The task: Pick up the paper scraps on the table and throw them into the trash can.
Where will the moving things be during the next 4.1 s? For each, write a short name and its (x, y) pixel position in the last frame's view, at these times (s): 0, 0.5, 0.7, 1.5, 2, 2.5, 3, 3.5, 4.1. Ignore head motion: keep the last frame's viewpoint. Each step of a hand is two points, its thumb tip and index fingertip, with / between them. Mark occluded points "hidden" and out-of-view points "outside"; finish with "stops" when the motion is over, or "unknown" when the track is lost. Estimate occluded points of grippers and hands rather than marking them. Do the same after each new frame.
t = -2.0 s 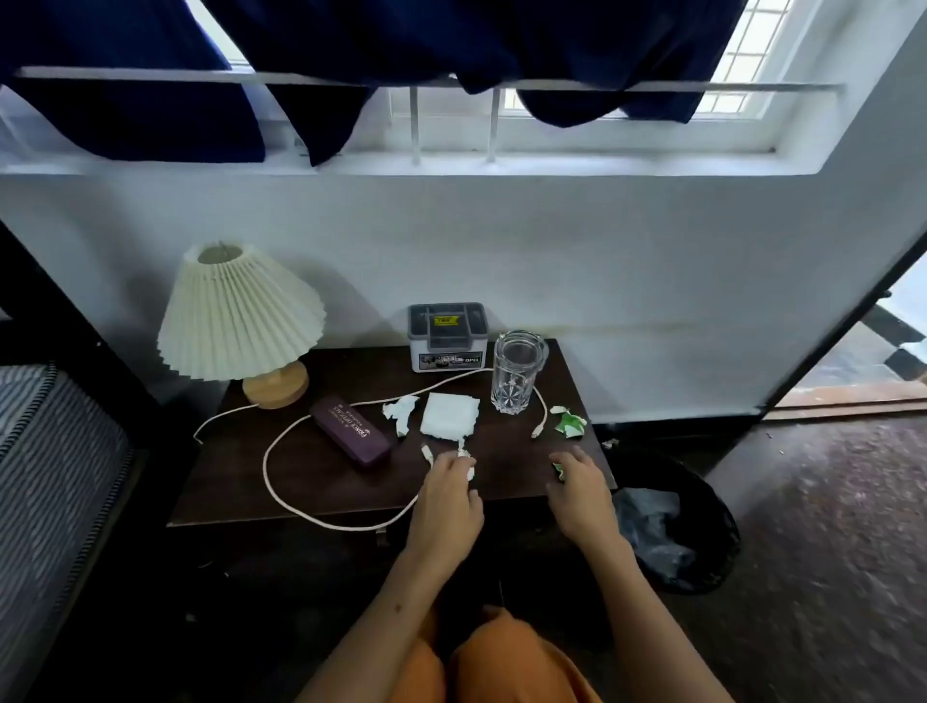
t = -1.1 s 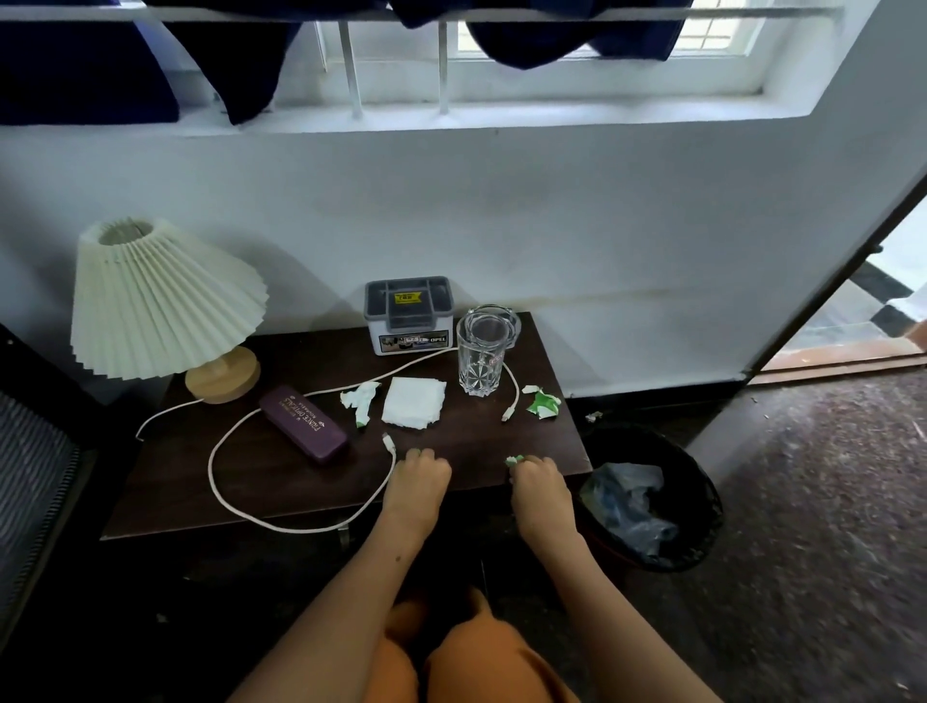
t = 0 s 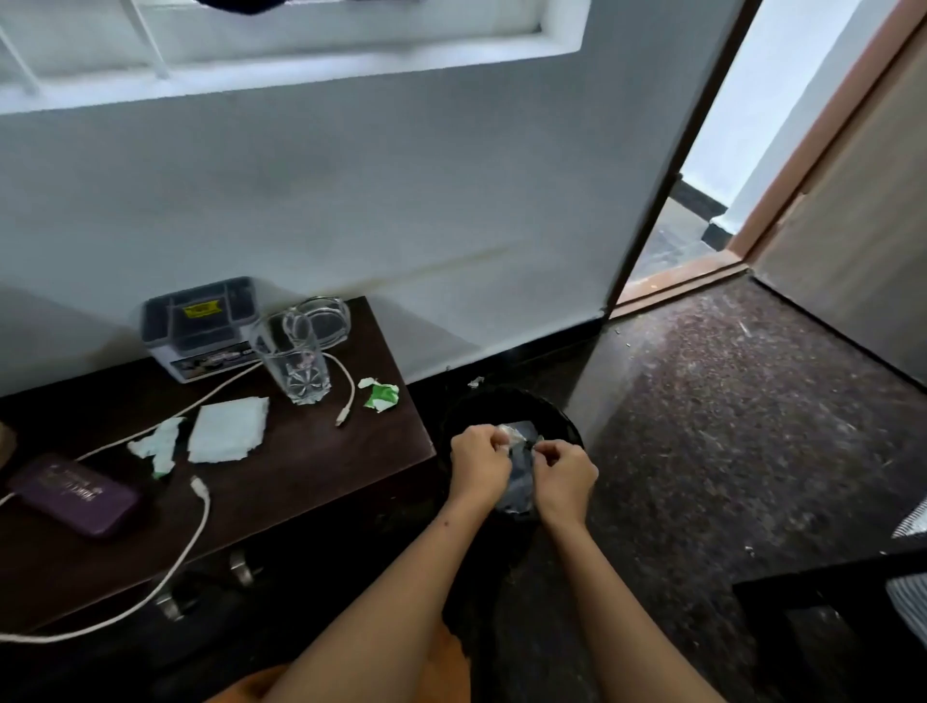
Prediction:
long torn white paper scrap: (158, 445) (158, 445) (158, 445) (158, 445) (166, 434) (173, 424) (222, 438) (288, 456) (468, 452)
green and white crumpled paper scrap: (380, 394) (380, 394) (380, 394) (380, 394) (365, 383) (373, 391) (349, 465) (378, 459) (514, 459)
left hand: (497, 444)/(511, 442) (454, 442)/(455, 414) (373, 446)/(373, 418) (92, 508)/(90, 482) (138, 468)/(157, 422) (171, 464)/(182, 437) (135, 453)/(148, 436) (274, 452)/(292, 445) (460, 451)/(465, 451)
right hand: (540, 450)/(537, 443) (504, 451)/(509, 430) (445, 445)/(458, 418) (242, 461)/(264, 420) (347, 432)/(352, 379) (370, 416)/(369, 395) (344, 464)/(352, 462) (389, 464)/(368, 457) (517, 459)/(517, 460)

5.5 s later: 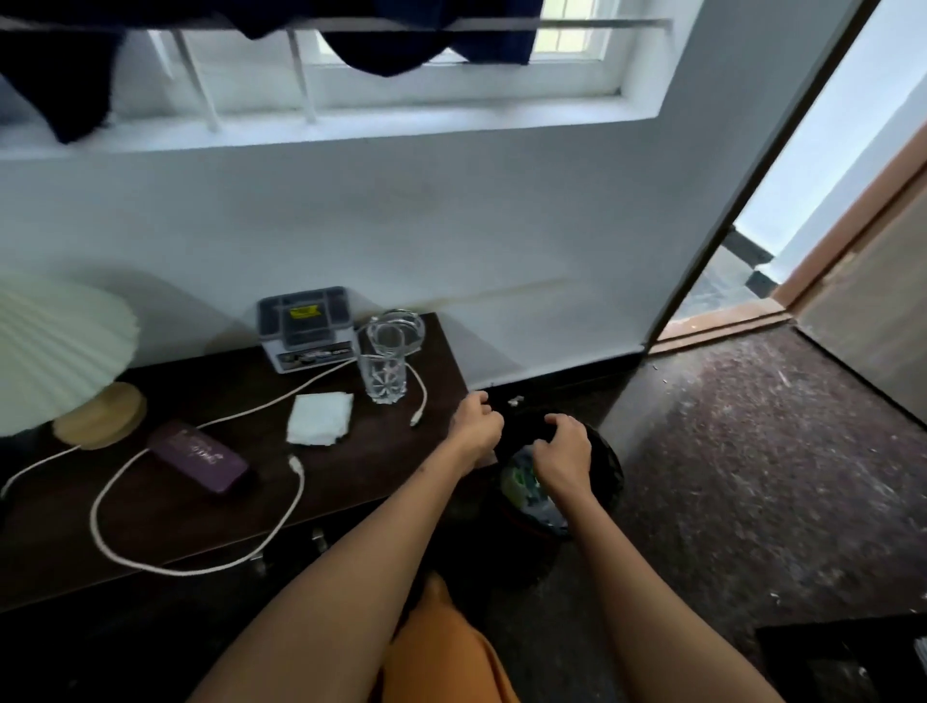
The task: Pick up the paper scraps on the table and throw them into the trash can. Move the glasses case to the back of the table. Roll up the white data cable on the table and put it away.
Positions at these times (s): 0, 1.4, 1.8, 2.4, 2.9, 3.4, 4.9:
purple glasses case: (198, 457) (200, 454) (206, 452) (224, 399) (213, 379) (210, 361) (193, 369)
white data cable: (94, 515) (94, 515) (94, 515) (94, 515) (94, 515) (94, 515) (114, 489)
left hand: (488, 414)/(482, 394) (100, 507)/(102, 500) (147, 462)/(134, 443) (180, 419)/(161, 380) (183, 408)/(177, 391) (193, 402)/(169, 379) (132, 511)/(136, 527)
right hand: (543, 442)/(547, 417) (195, 505)/(227, 466) (199, 491)/(240, 456) (215, 428)/(242, 402) (234, 392)/(251, 373) (238, 392)/(252, 344) (312, 354)/(296, 323)

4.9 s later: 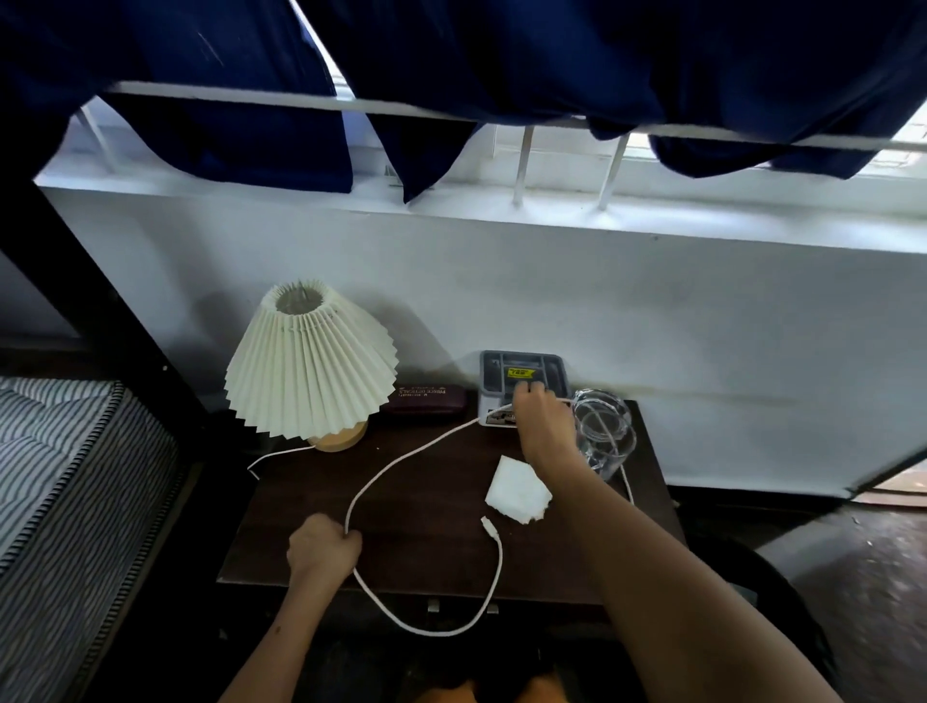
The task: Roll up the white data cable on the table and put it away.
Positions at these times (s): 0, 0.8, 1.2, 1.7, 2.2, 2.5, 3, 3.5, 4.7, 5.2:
white data cable: (352, 507) (524, 301) (606, 234) (541, 30) (583, 351) (697, 260) (670, 253) (519, 370) hidden outside
left hand: (357, 531)/(358, 549) (459, 393)/(458, 375) (509, 253)/(526, 231) (380, 178)/(418, 189) (466, 54)/(520, 65) (395, 123)/(443, 161) outside outside outside outside
right hand: (537, 426)/(527, 391) (611, 417)/(632, 423) (552, 319)/(625, 130) (632, 156)/(622, 95) (469, 180)/(468, 137) (622, 3)/(602, 27) outside (463, 92)/(434, 129) outside outside

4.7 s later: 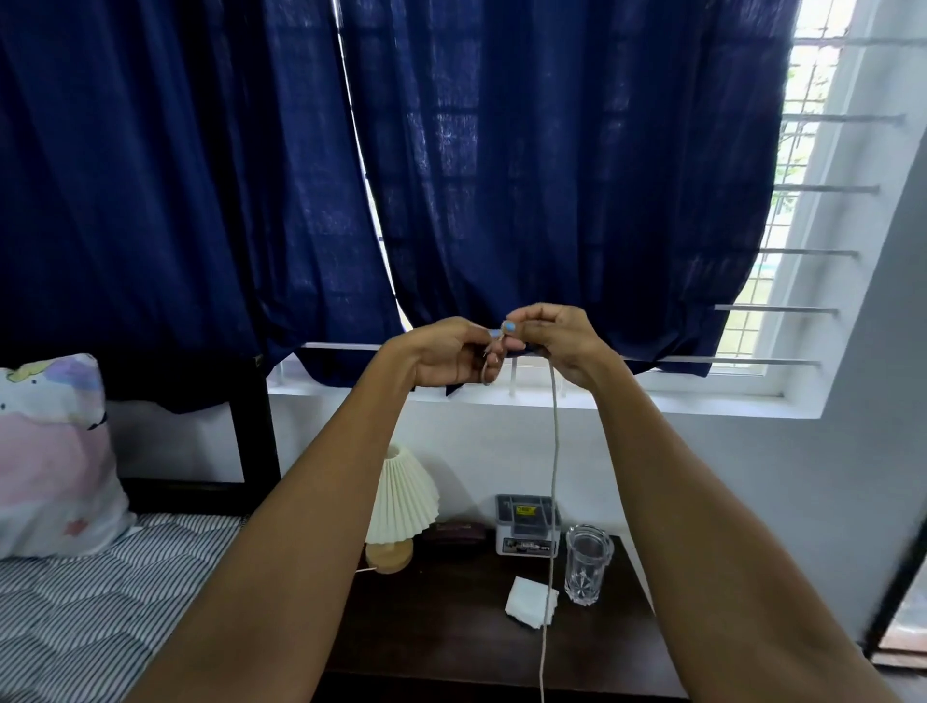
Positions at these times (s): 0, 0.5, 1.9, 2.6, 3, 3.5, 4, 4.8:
white data cable: (553, 399) (513, 369) (503, 361) (494, 374) (504, 370) (499, 347) (494, 361) (504, 344)
left hand: (504, 337)/(526, 350) (498, 286)/(512, 285) (495, 315)/(512, 323) (490, 352)/(506, 376) (511, 354)/(537, 371) (503, 323)/(514, 328) (493, 346)/(504, 366) (500, 319)/(519, 327)
right hand: (504, 330)/(508, 324) (495, 339)/(483, 348) (502, 366)/(492, 374) (520, 352)/(508, 352) (524, 344)/(527, 346) (502, 399)/(494, 406) (508, 339)/(514, 334) (516, 384)/(501, 377)

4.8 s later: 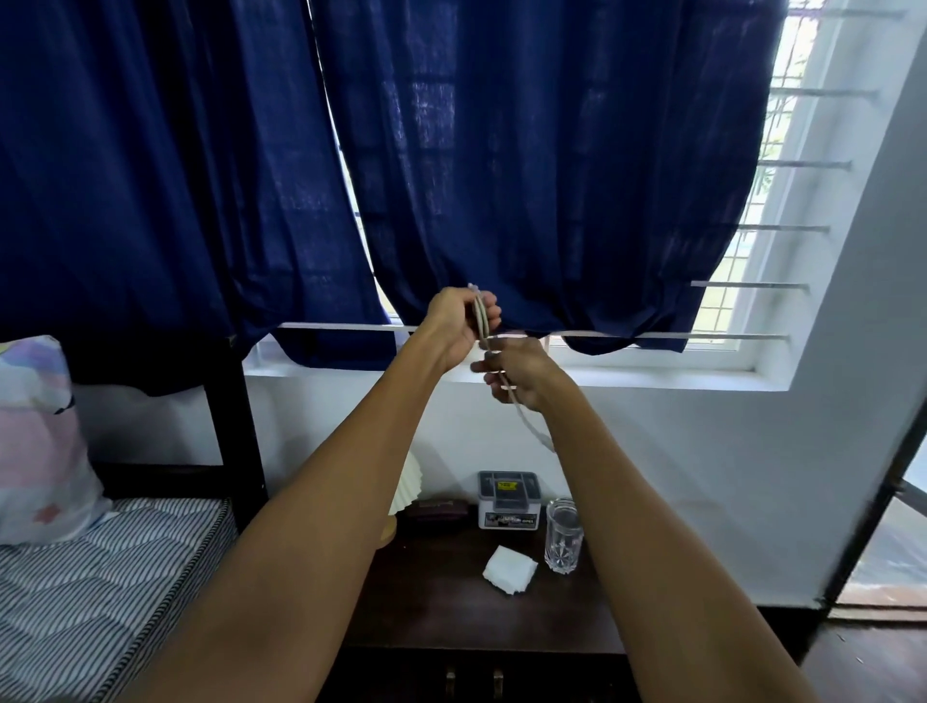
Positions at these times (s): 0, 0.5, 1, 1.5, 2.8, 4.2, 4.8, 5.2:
white data cable: (481, 319) (466, 341) (480, 343) (474, 336) (464, 382) (457, 390) (455, 391) (456, 401)
left hand: (477, 294)/(495, 301) (473, 332)/(481, 335) (476, 308)/(509, 339) (457, 312)/(469, 331) (476, 359)/(466, 366) (463, 351)/(454, 374) (476, 363)/(457, 374) (476, 377)/(458, 390)
right hand: (493, 359)/(478, 352) (481, 350)/(488, 336) (496, 302)/(503, 302) (499, 332)/(485, 319) (483, 382)/(469, 382) (472, 392)/(473, 390) (477, 392)/(473, 387) (474, 404)/(473, 397)

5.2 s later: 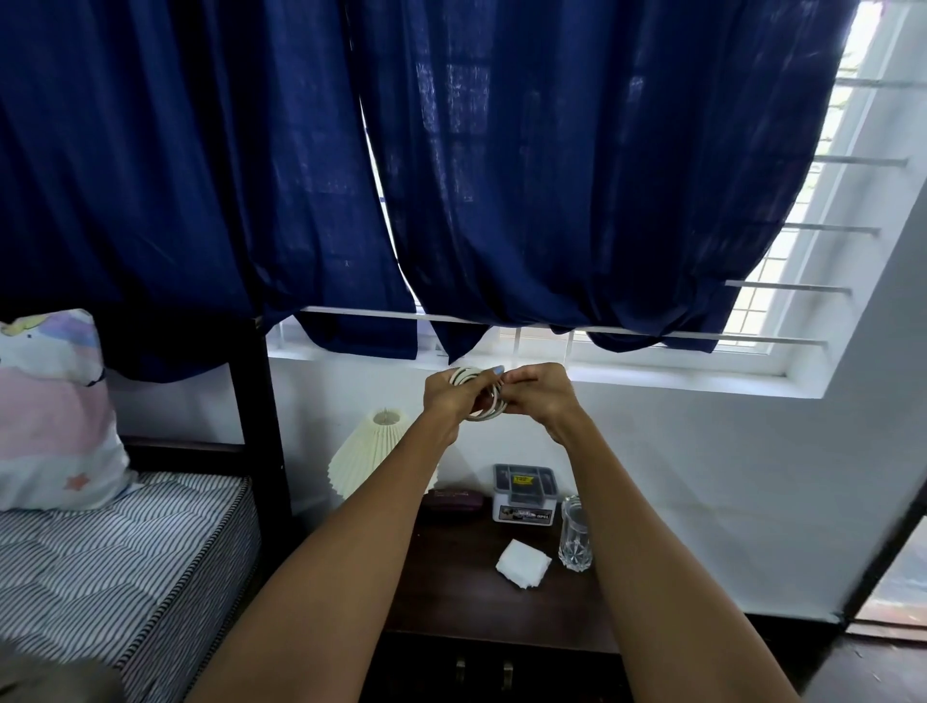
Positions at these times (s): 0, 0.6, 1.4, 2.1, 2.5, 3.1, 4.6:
white data cable: (481, 393) (474, 401) (486, 403) (449, 497) (418, 558) (396, 548) (403, 545)
left hand: (502, 369)/(483, 382) (495, 373)/(481, 390) (479, 388)/(475, 393) (437, 494)/(434, 485) (407, 561)/(402, 558) (381, 557)/(377, 553) (435, 561)/(411, 534)
right hand: (500, 396)/(499, 389) (495, 403)/(495, 396) (493, 403)/(498, 398) (462, 495)/(475, 491) (432, 562)/(432, 559) (409, 560)/(405, 544) (459, 570)/(472, 544)

